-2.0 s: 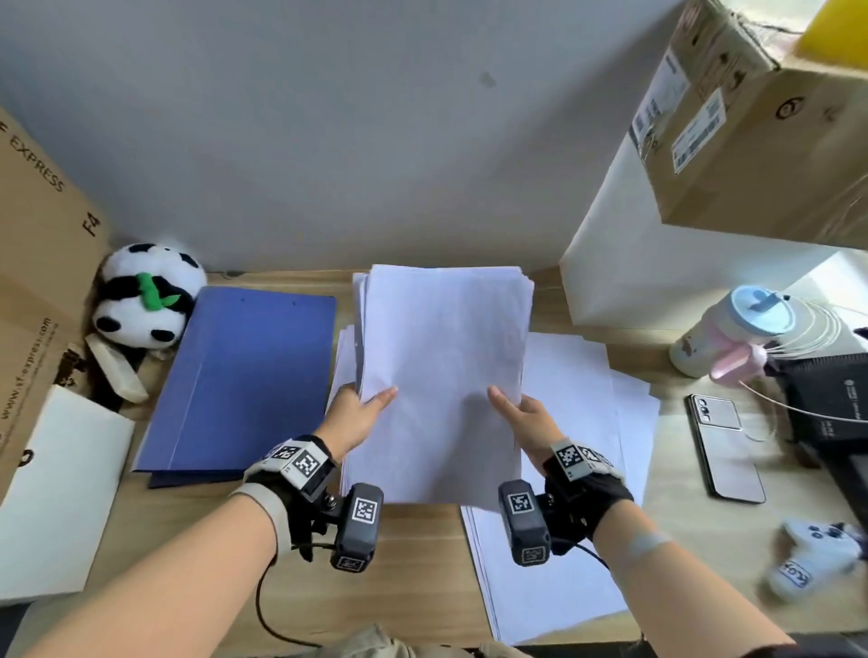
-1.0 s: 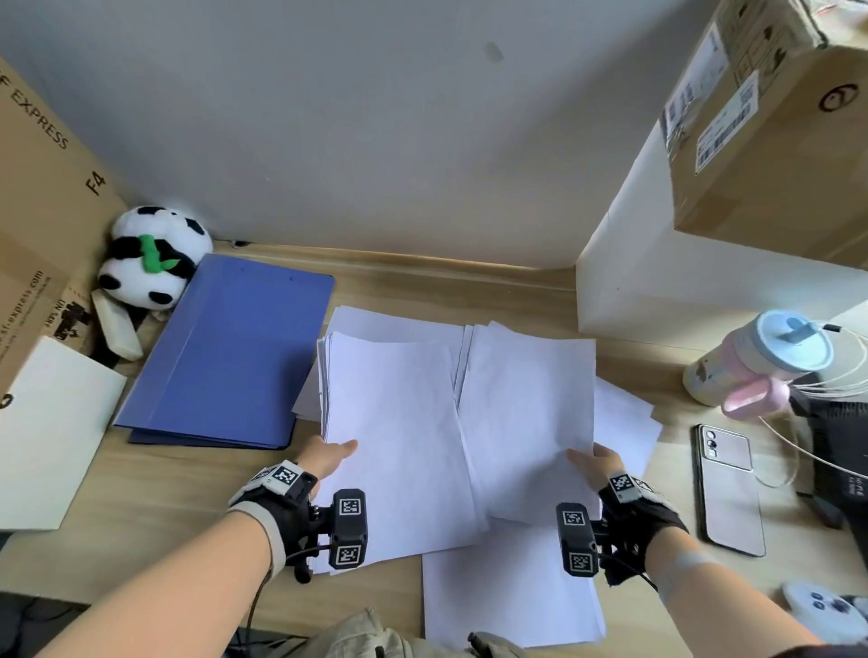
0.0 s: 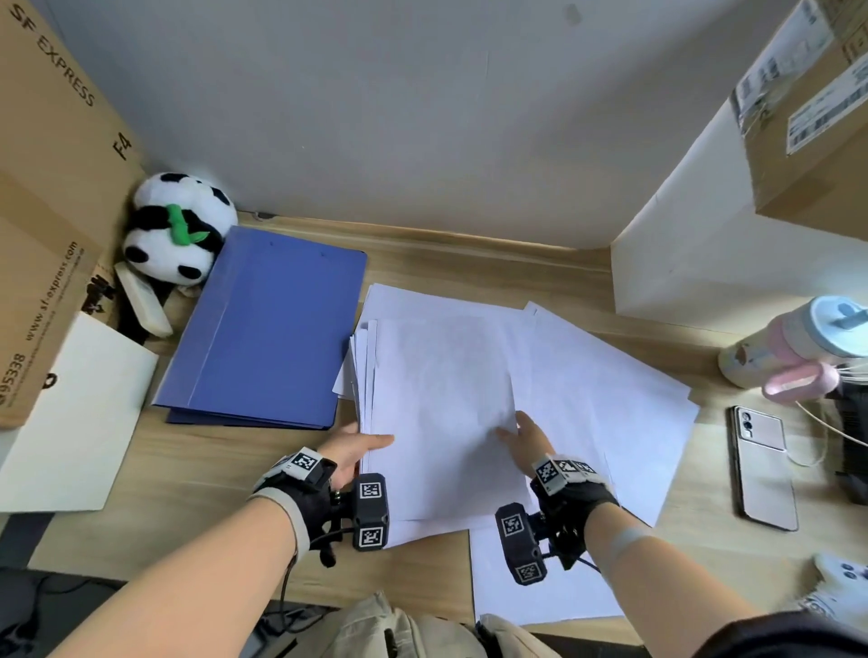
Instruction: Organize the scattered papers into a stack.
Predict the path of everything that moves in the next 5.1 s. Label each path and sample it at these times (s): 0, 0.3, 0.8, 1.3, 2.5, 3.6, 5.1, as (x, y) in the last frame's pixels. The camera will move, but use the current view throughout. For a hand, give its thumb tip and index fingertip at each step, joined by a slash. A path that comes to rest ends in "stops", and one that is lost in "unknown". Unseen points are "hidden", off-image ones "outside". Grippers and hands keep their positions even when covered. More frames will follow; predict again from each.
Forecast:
thick stack of white paper: (437, 423) (433, 423) (418, 429) (450, 412) (440, 437) (454, 421) (420, 417)
loose white paper sheets: (441, 305) (441, 305) (508, 350) hidden hidden hidden hidden
loose white paper sheets: (542, 583) (542, 583) (542, 583) (534, 559) (604, 363) (436, 370) hidden
loose white paper sheets: (617, 400) (617, 400) (617, 400) (617, 400) (617, 400) (617, 400) (552, 373)
left hand: (392, 446)/(387, 435) (375, 448)/(376, 433) (353, 455)/(358, 440) (392, 436)/(398, 425) (383, 456)/(375, 447) (401, 431)/(401, 425) (378, 428)/(365, 426)
right hand: (497, 429)/(507, 422) (540, 416)/(540, 415) (524, 413)/(520, 405) (525, 537)/(531, 559) (668, 398)/(662, 386) (579, 371)/(592, 363) (613, 362)/(610, 359)

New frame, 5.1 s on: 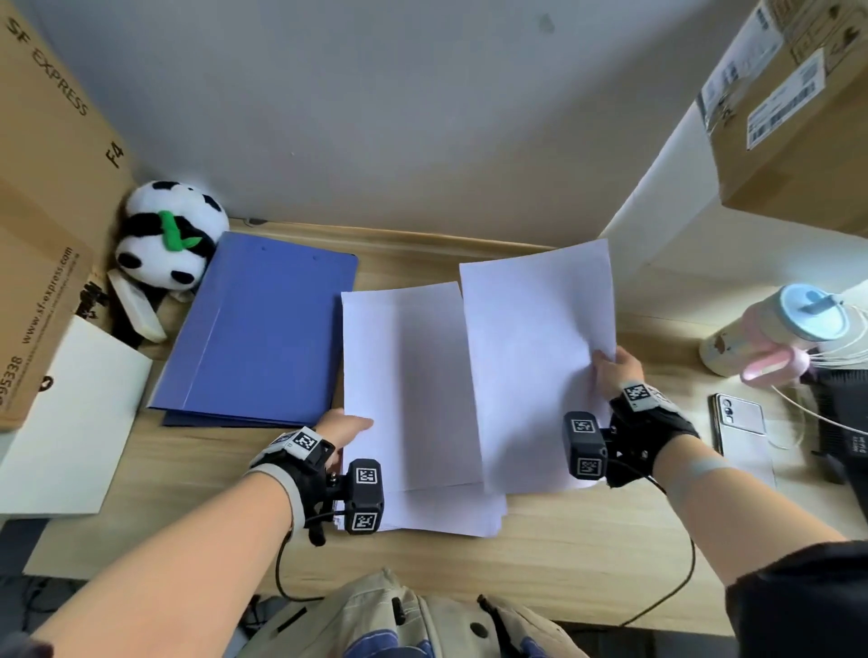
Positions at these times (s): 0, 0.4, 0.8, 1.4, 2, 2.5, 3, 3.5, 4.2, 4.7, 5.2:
thick stack of white paper: (414, 414) (424, 413) (421, 413) (462, 325) (470, 344) (472, 340) (472, 333) (467, 334) (461, 331) (466, 298) (467, 339)
loose white paper sheets: (540, 366) (434, 415) hidden hidden hidden hidden hidden hidden hidden hidden hidden
left hand: (373, 425)/(359, 424) (355, 404)/(361, 426) (391, 429)/(379, 438) (413, 391)/(413, 380) (427, 360)/(417, 338) (429, 349)/(415, 323) (429, 346)/(418, 324) (429, 342)/(418, 319) (420, 344)/(411, 330) (411, 280)/(394, 289) (372, 352)/(376, 337)
right hand: (598, 353)/(595, 351) (488, 398)/(489, 395) (476, 431)/(496, 424) (503, 375)/(505, 368) (514, 358)/(519, 351) (516, 343)/(525, 336) (531, 303)/(535, 294) (555, 249)/(560, 234) (536, 248)/(551, 228) (513, 283)/(534, 303) (545, 362)/(544, 351)

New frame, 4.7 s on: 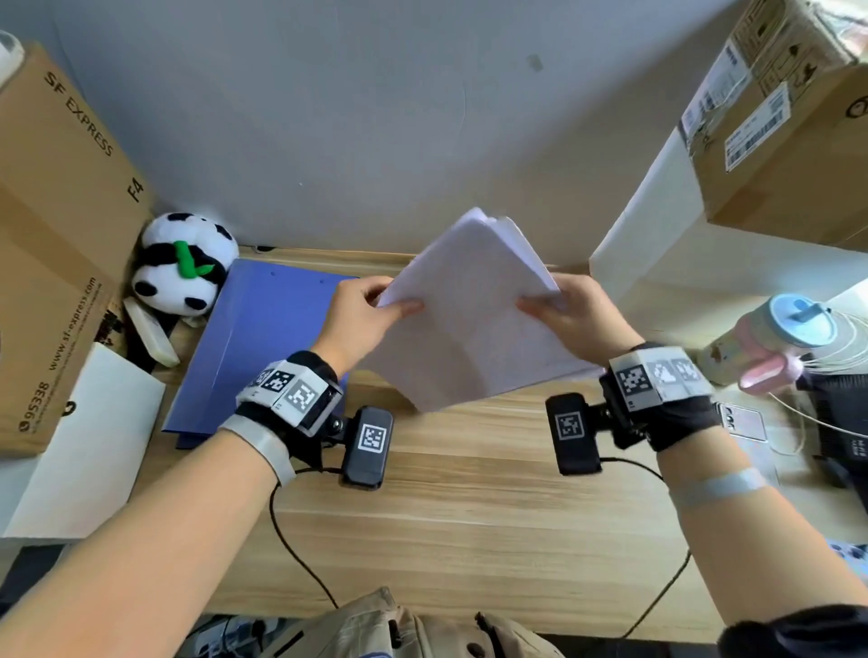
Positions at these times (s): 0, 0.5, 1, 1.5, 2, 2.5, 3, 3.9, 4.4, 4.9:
thick stack of white paper: (472, 315) (473, 354) (481, 360) (470, 377) (469, 380) (474, 386) (468, 386) (517, 320) (492, 357) (486, 337)
left hand: (419, 300)/(403, 308) (382, 369)/(386, 355) (410, 375)/(403, 352) (399, 377)/(391, 357) (393, 389)/(386, 364) (389, 390)/(384, 369) (390, 387)/(382, 364) (402, 378)/(392, 359) (454, 340)/(443, 315) (453, 321)/(443, 302)
right hand: (516, 300)/(536, 318) (549, 373)/(547, 364) (550, 381)/(555, 361) (541, 385)/(546, 374) (522, 397)/(533, 378) (541, 401)/(541, 377) (520, 400)/(528, 382) (545, 348)/(539, 344) (549, 344)/(553, 330) (526, 331)/(538, 315)

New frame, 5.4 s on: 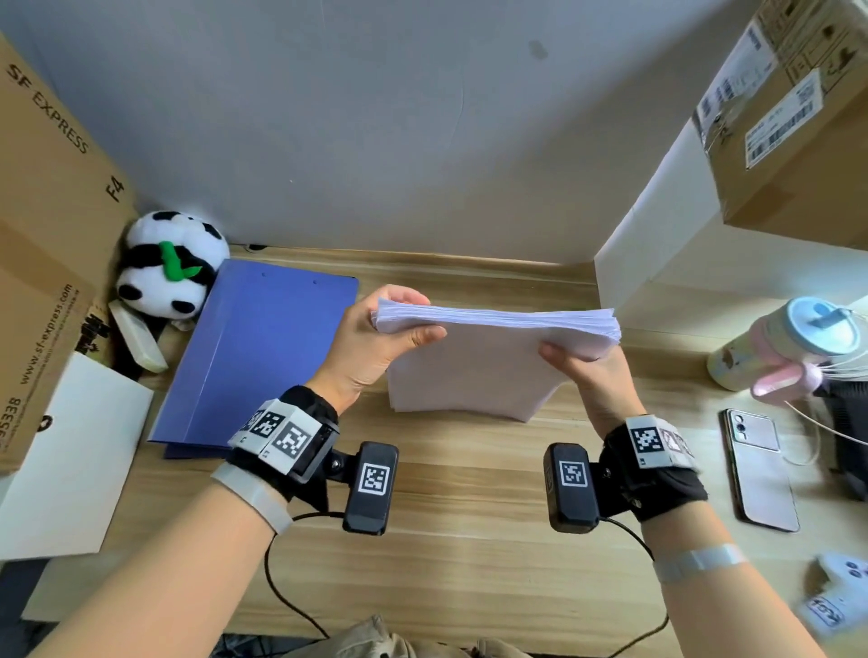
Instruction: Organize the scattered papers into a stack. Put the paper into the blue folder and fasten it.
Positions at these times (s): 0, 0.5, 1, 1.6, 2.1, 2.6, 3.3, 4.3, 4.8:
thick stack of white paper: (486, 358) (481, 360) (479, 368) (479, 350) (509, 456) (623, 454) (652, 432) stops
blue folder: (260, 353) (260, 353) (260, 353) (260, 353) (260, 353) (260, 353) (260, 353) (278, 355) (358, 359)
left hand: (445, 331)/(431, 308) (411, 270)/(408, 291) (438, 369)/(432, 340) (431, 374)/(426, 364) (456, 445)/(458, 436) (567, 450)/(567, 441) (541, 432)/(540, 426) (210, 406)/(176, 385) (291, 418)/(293, 399)
right hand: (537, 348)/(544, 324) (529, 345)/(541, 324) (518, 375)/(520, 344) (509, 385)/(515, 385) (570, 464)/(561, 457) (689, 460)/(678, 450) (671, 420)/(654, 406) (346, 429)/(343, 422) (422, 409)/(430, 404)

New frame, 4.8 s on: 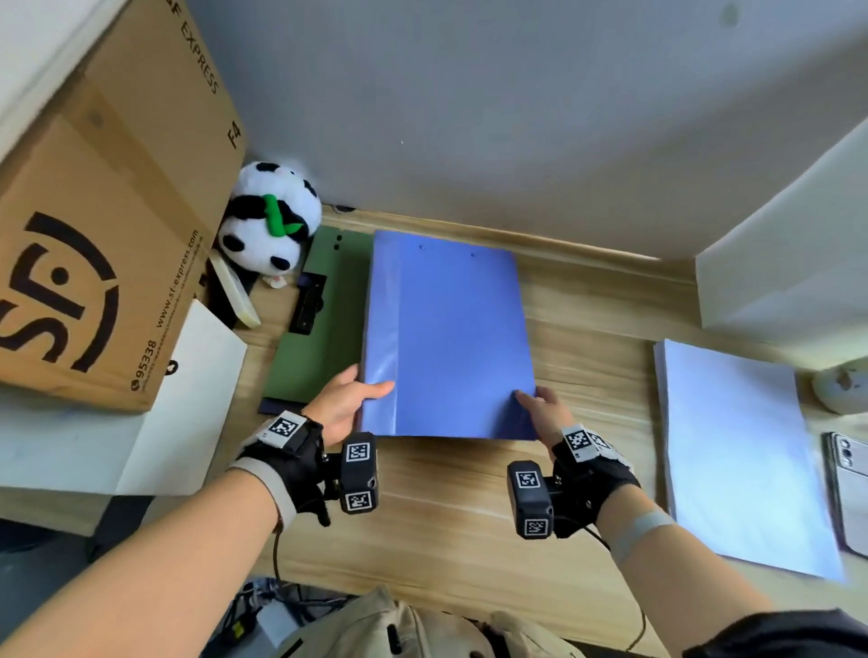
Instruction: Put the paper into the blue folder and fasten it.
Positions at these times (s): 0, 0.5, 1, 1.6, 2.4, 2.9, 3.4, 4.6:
blue folder: (448, 336) (611, 380) (646, 413) (620, 425) (536, 401) (536, 400) (537, 398) (493, 396)
left hand: (392, 390)/(389, 370) (555, 439)/(530, 415) (562, 447)/(569, 444) (566, 320)/(532, 285) (391, 393)/(374, 356) (390, 390)/(373, 347) (398, 345)/(379, 330) (364, 320)/(366, 322)
right hand: (515, 395)/(519, 391) (690, 447)/(697, 429) (735, 462)/(727, 447) (581, 378)/(545, 378) (540, 421)/(578, 431) (549, 416)/(569, 431) (510, 305)/(498, 305) (551, 304)/(543, 289)

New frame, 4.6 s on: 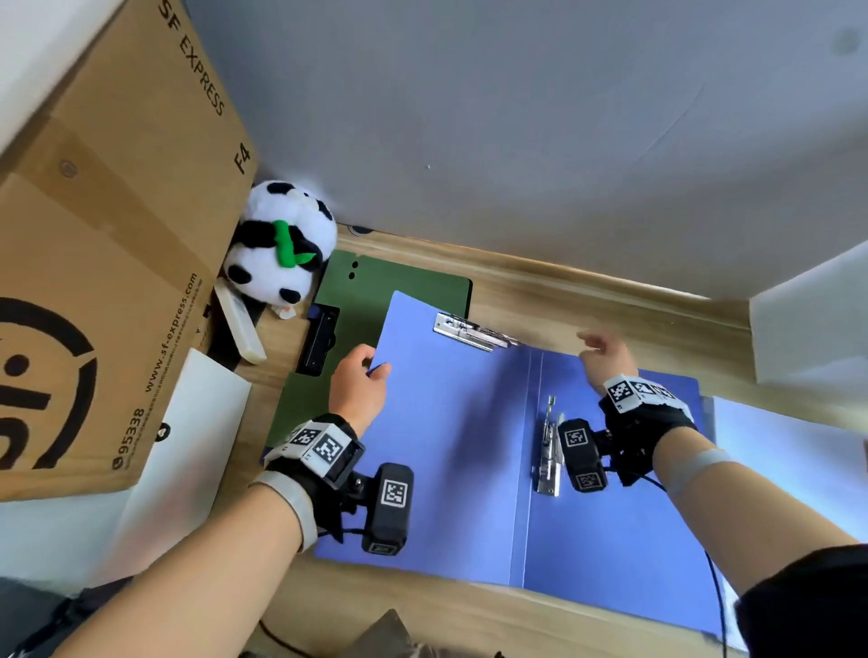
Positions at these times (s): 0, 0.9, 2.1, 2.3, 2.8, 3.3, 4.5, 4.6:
blue folder: (522, 461) (499, 443) (444, 433) stops
thin sheaf of white paper: hidden hidden hidden hidden hidden (809, 539) (663, 463) (652, 473)
left hand: (380, 366)/(383, 369) (429, 463)/(421, 434) (720, 529)/(728, 528) (730, 535)/(721, 521) (738, 537)/(759, 531) (732, 548)/(761, 537) (608, 443)/(602, 442) (567, 439)/(576, 440)
right hand: (590, 353)/(580, 334) (693, 522)/(701, 498) outside outside/(856, 554) (865, 567)/(862, 564) outside (712, 480)/(716, 493) (700, 480)/(705, 494)

